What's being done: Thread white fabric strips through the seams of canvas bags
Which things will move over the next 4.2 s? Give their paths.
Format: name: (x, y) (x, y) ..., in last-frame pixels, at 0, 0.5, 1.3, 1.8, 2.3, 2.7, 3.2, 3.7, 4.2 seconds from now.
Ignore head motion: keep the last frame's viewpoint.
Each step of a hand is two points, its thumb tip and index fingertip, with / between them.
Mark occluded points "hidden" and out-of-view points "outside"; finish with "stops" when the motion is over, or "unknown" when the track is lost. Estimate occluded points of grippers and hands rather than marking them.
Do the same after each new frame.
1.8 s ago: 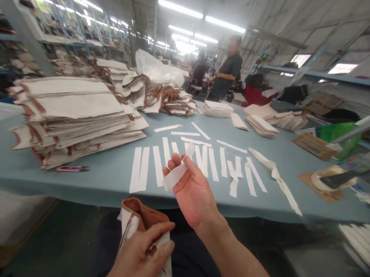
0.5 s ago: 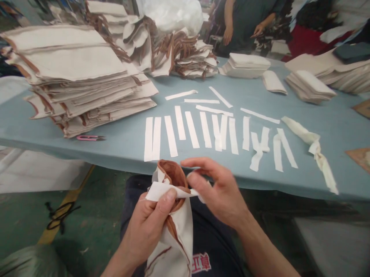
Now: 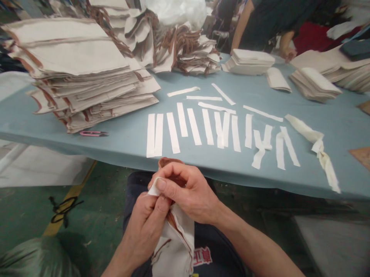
cream canvas bag with brown lining: (175, 235) (162, 227) (130, 213) (136, 205) (141, 203) (140, 205) (148, 209) (160, 214) (163, 220)
white fabric strip: (155, 187) (165, 189) (131, 196) (147, 190) (150, 188) (144, 186) (156, 186) (156, 205) (159, 206)
left hand: (175, 187)/(163, 223) (128, 196)/(147, 221) (115, 193)/(128, 191) (122, 192)/(137, 179) (128, 191)/(140, 181) (126, 189)/(138, 183) (137, 187)/(142, 185) (139, 197)/(147, 196) (143, 196)/(150, 199)
right hand: (151, 182)/(154, 188) (161, 176)/(162, 187) (125, 187)/(126, 199) (134, 183)/(127, 191) (137, 179)/(132, 185) (139, 178)/(134, 184) (143, 181)/(139, 184) (136, 198)/(149, 191) (148, 197)/(156, 186)

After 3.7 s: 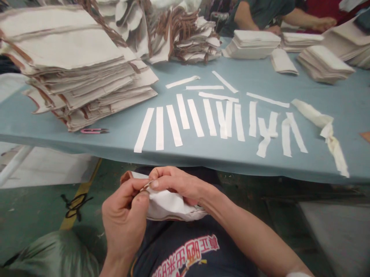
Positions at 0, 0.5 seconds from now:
right hand: (141, 190)/(154, 184) (153, 189)/(160, 178)

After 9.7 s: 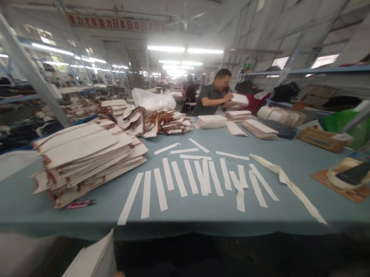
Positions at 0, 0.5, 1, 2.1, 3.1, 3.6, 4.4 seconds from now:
cream canvas bag with brown lining: hidden outside outside outside (128, 271) outside outside

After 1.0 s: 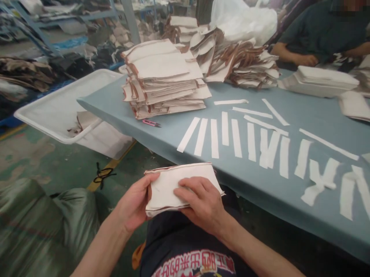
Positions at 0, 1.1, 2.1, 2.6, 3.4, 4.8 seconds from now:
cream canvas bag with brown lining: (176, 187) (194, 189) (192, 182) (183, 183) (191, 188) hidden
white fabric strip: (188, 134) (188, 134) (188, 134) (188, 134) (188, 134) (188, 125)
right hand: (176, 202)/(174, 195) (194, 199)/(199, 196) (198, 194)/(202, 195) (184, 194)/(190, 197) (194, 197)/(200, 201) (187, 139)/(185, 141)

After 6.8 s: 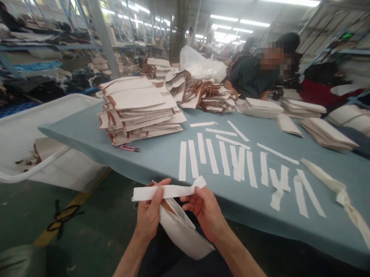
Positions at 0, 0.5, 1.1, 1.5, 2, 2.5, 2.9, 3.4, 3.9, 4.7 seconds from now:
cream canvas bag with brown lining: (182, 224) (183, 241) (176, 226) (169, 219) (180, 224) (176, 220) (177, 221) (184, 225) (183, 232) (172, 243)
white fabric strip: (169, 191) (170, 207) (190, 199) (189, 218) (198, 206) (194, 203) (195, 204) (199, 214) (199, 226) (193, 245)
right hand: (193, 184)/(187, 189) (179, 209)/(176, 203) (184, 196)/(184, 207) (174, 223)/(177, 228) (180, 208)/(184, 212) (177, 204)/(178, 211) (175, 203)/(177, 209) (176, 206)/(178, 214) (180, 210)/(186, 220) (165, 226)/(180, 224)

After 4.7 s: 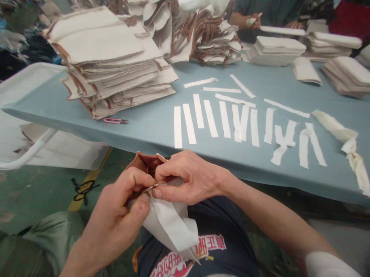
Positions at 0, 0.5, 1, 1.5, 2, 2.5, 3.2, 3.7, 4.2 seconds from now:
cream canvas bag with brown lining: (162, 209) (165, 196) (165, 196) (162, 214) (149, 231) (160, 228) (198, 221) (195, 213) (193, 201)
white fabric strip: (172, 222) (169, 227) (178, 237) (169, 243) (161, 236) (139, 226) hidden hidden hidden
left hand: (145, 190)/(153, 191) (151, 189)/(162, 194) (155, 190)/(148, 217) (159, 215)/(159, 217) (131, 218)/(107, 246) (110, 197)/(109, 182) (178, 176)/(175, 191) (175, 170)/(181, 180) (160, 189)/(176, 187)
right hand: (151, 195)/(171, 191) (149, 189)/(173, 190) (162, 204)/(173, 202) (167, 210)/(173, 210) (165, 212)/(177, 196) (162, 199)/(178, 186) (181, 178)/(190, 176) (174, 182)/(196, 180) (171, 182)/(191, 189)

